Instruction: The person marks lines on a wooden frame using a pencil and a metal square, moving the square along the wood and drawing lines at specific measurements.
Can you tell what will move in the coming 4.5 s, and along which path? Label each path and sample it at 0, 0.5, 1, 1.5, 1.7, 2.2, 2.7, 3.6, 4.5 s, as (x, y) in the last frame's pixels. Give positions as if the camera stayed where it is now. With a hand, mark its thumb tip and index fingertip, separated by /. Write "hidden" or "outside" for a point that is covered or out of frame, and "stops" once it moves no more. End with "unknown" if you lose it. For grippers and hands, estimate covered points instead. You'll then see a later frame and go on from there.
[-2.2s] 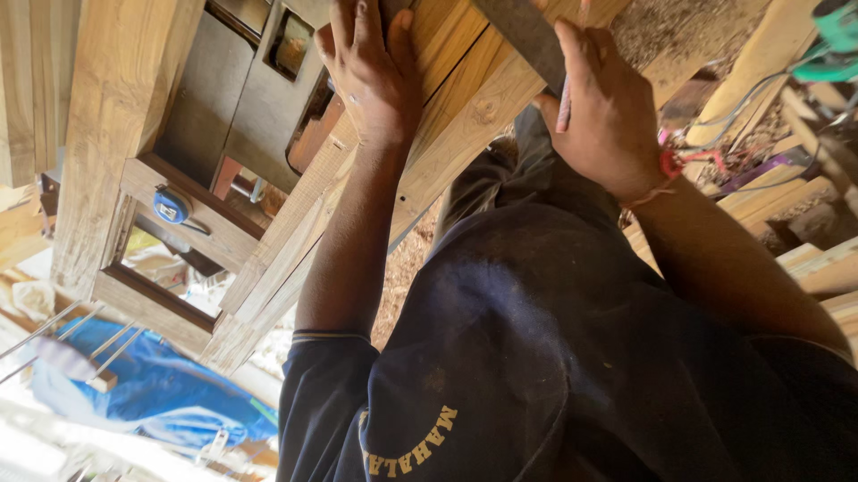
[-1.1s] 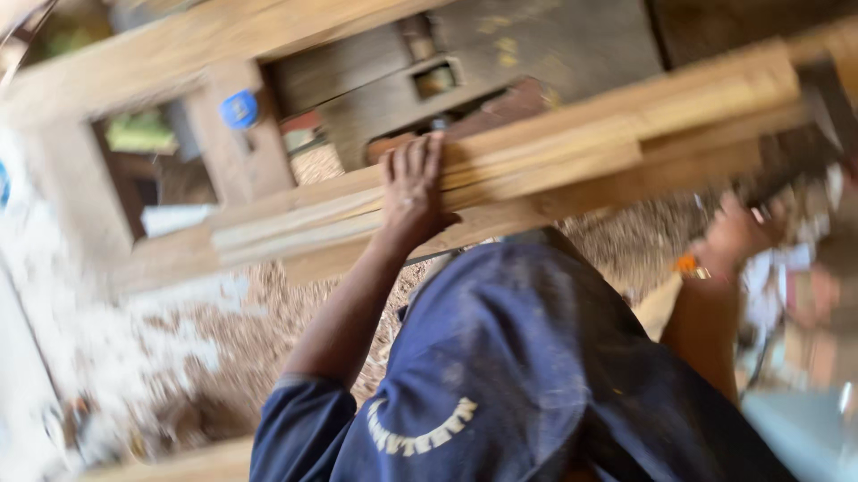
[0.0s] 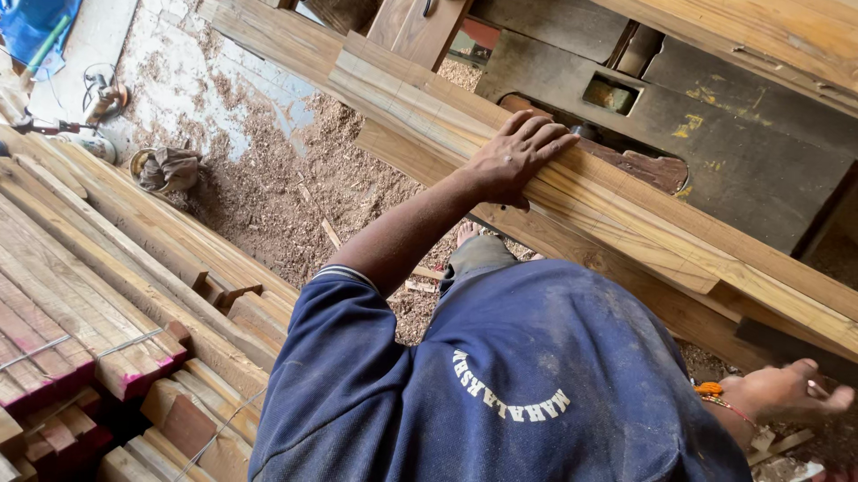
metal try square: (791, 347) (765, 350) (765, 350) (765, 350) (765, 350) (765, 350) (765, 350) (765, 350) hidden
pink pencil: (818, 391) outside (829, 352) (708, 256) (695, 248) (700, 238) (702, 233) (671, 222) (659, 207)
short marked wooden plank: (530, 198) (530, 198) (530, 198) (530, 198) (530, 198) (530, 198) (568, 186) (568, 180) (567, 178)
left hand: (527, 216)/(577, 130) (525, 213)/(580, 131) (530, 218)/(580, 129) (540, 237)/(600, 136) (544, 213)/(564, 108) (454, 112)/(401, 74) (412, 87)/(357, 69) (401, 72)/(372, 61) (397, 72)/(379, 67)
right hand: (816, 371)/outside outside (833, 330)/(857, 329) (678, 255)/(686, 243) (656, 250)/(679, 233) (649, 247)/(684, 223) (652, 241)/(685, 217) (627, 237)/(652, 210) (614, 229)/(642, 189)

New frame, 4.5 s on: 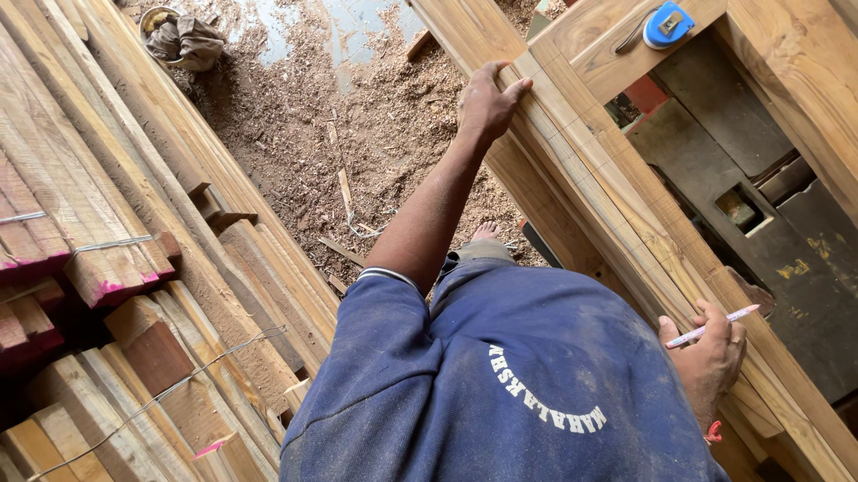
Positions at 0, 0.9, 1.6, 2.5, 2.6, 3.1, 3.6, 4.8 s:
pink pencil: (712, 327) (716, 321) (717, 320) (720, 317) (719, 319) (717, 323) (741, 356) (663, 391)
short marked wooden plank: (623, 254) (617, 250) (606, 246) (597, 235) (597, 236) (595, 241) (604, 239) (619, 266)
left hand: (528, 84)/(506, 67) (523, 85)/(504, 71) (523, 84)/(503, 68) (521, 82)/(501, 67) (521, 83)/(502, 68) (522, 87)/(501, 71) (520, 86)/(499, 71) (512, 100)/(502, 103)
right hand: (660, 326)/(703, 303) (655, 314)/(706, 300) (657, 316)/(706, 301) (659, 314)/(708, 302) (658, 315)/(707, 304) (657, 320)/(704, 308) (739, 343)/(726, 338) (652, 382)/(651, 379)

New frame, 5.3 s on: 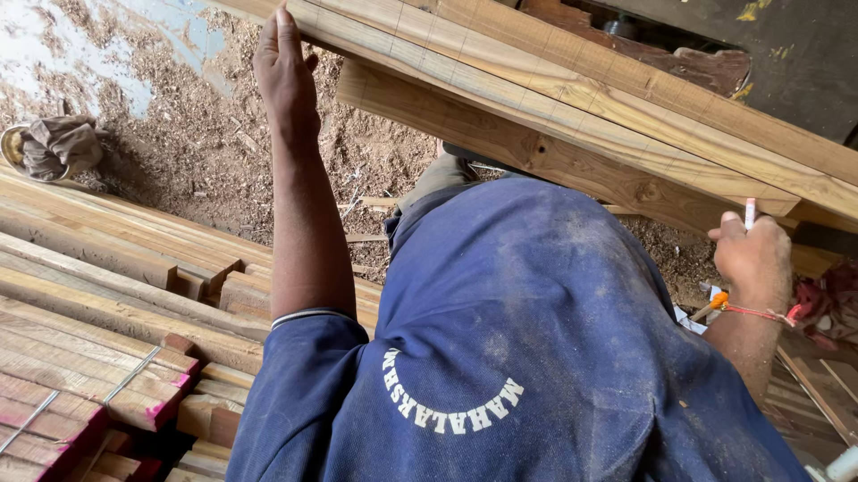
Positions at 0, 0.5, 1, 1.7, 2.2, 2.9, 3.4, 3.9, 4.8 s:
pink pencil: (749, 214) (760, 217) (751, 217) (747, 215) (760, 224) (815, 213) (817, 220) (814, 223) hidden
short marked wooden plank: (539, 114) (523, 115) (521, 117) (540, 116) (550, 123) (587, 101) (590, 102) (596, 109) (585, 110)
left hand: (281, 19)/(306, 16) (278, 10)/outside (278, 11)/outside outside/(300, 13) outside outside outside outside outside
right hand: (730, 212)/(729, 233) (740, 218)/(773, 219) (734, 215)/(758, 217) (727, 209)/(742, 202) (733, 220)/(740, 228) (791, 215)/(799, 213) (786, 211)/(801, 207) (786, 212)/(800, 214) (819, 216)/(770, 221)

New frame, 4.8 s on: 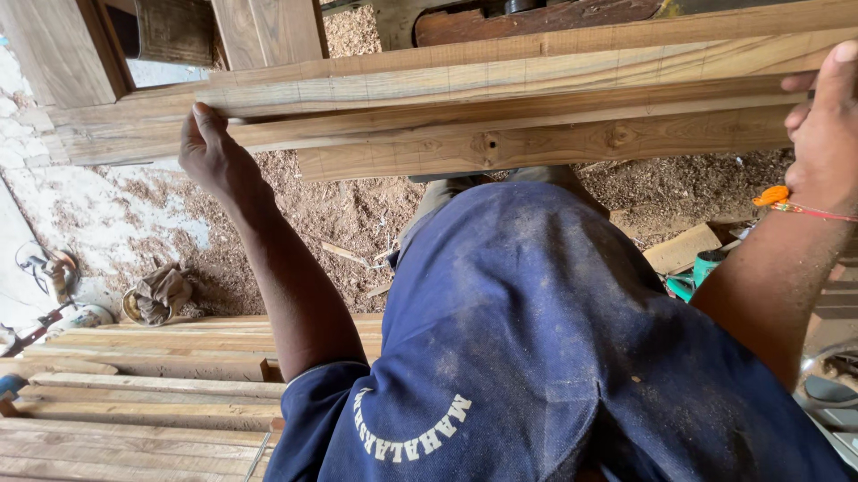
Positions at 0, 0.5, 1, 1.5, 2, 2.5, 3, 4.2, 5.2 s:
pink pencil: hidden hidden outside outside outside outside hidden hidden (853, 166)
short marked wooden plank: (523, 79) (519, 83) (529, 80) (537, 69) (527, 58) (526, 77) (561, 64) (587, 52) (534, 58)
left hand: (194, 103)/(225, 112) (201, 110)/(224, 108) (198, 104)/(219, 99) (183, 87)/(203, 92) (176, 89)/(194, 92) (212, 81)/(188, 81) (382, 70)/(340, 39) (478, 128)/(432, 25) (503, 110)/(504, 33)
right hand: (847, 56)/(796, 86) (829, 75)/(800, 84) (833, 62)/(803, 92) (835, 58)/(828, 76) (808, 68)/(824, 97) outside (797, 89)/(789, 96) (786, 52)/(776, 53) (838, 127)/(816, 131)

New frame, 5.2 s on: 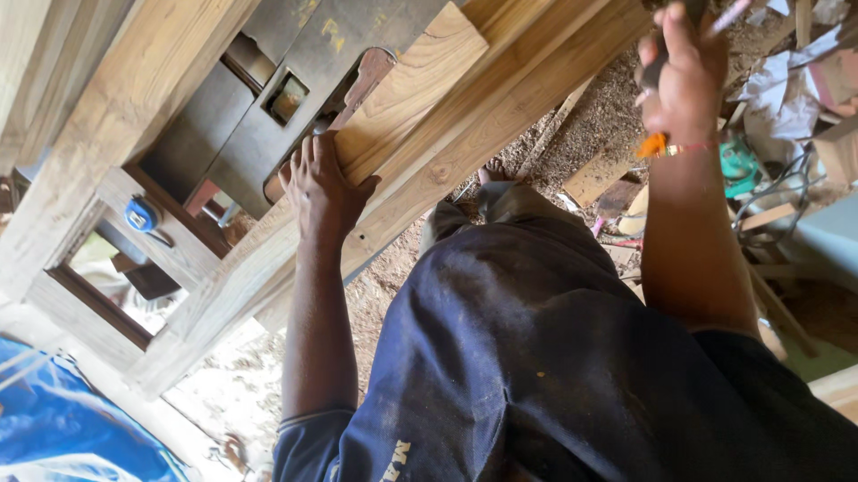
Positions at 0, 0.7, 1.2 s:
metal try square: (665, 47) (430, 88) (433, 117)
pink pencil: (717, 27) (526, 151) (563, 150)
short marked wooden plank: (369, 134) (348, 154) (364, 133)
left hand: (378, 181)/(332, 134) (368, 114)/(287, 71) (365, 88)/(326, 76)
right hand: (672, 7)/(663, 16) (492, 162)/(487, 181) (553, 134)/(535, 157)

